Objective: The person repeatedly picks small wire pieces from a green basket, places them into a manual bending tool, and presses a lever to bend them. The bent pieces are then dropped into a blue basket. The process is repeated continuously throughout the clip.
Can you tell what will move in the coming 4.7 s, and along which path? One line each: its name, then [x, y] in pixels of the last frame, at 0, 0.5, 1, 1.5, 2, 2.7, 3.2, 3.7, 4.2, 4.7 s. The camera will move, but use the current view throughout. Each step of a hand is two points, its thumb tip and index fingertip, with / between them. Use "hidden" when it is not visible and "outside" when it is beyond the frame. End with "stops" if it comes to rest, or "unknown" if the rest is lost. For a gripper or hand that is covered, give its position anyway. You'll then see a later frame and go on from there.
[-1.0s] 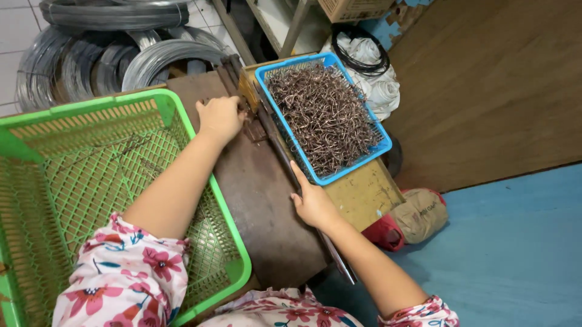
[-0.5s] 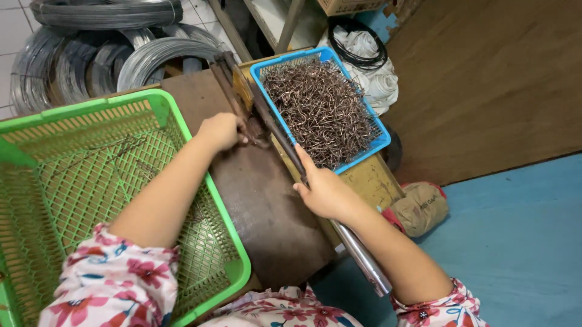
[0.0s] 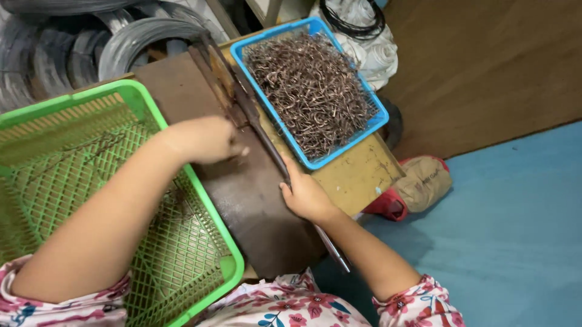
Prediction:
short copper-colored wire pieces: hidden hidden hidden hidden [146, 182] [136, 177] [145, 172] [155, 171] [188, 128] [219, 99]
left hand: [244, 152]/[232, 153] [208, 136]/[188, 98] [169, 208]/[129, 181] [180, 207]/[150, 181] [148, 190]/[145, 180] [148, 181]/[137, 182] [149, 176]/[150, 167] [165, 184]/[156, 161] [178, 136]/[180, 129] [213, 108]/[214, 99]

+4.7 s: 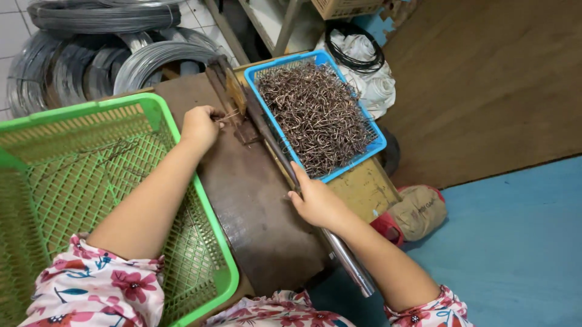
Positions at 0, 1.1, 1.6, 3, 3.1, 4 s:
short copper-colored wire pieces: [228, 116] [241, 108] [240, 108] hidden hidden hidden
left hand: [222, 124]/[224, 116] [237, 121]/[235, 109] [236, 124]/[221, 94] [319, 161]/[320, 127] [318, 160]/[319, 126] [313, 161]/[319, 126]
right hand: [291, 196]/[292, 165] [288, 196]/[290, 164] [288, 196]/[290, 166] [283, 195]/[294, 180] [284, 195]/[293, 182] [286, 194]/[294, 187]

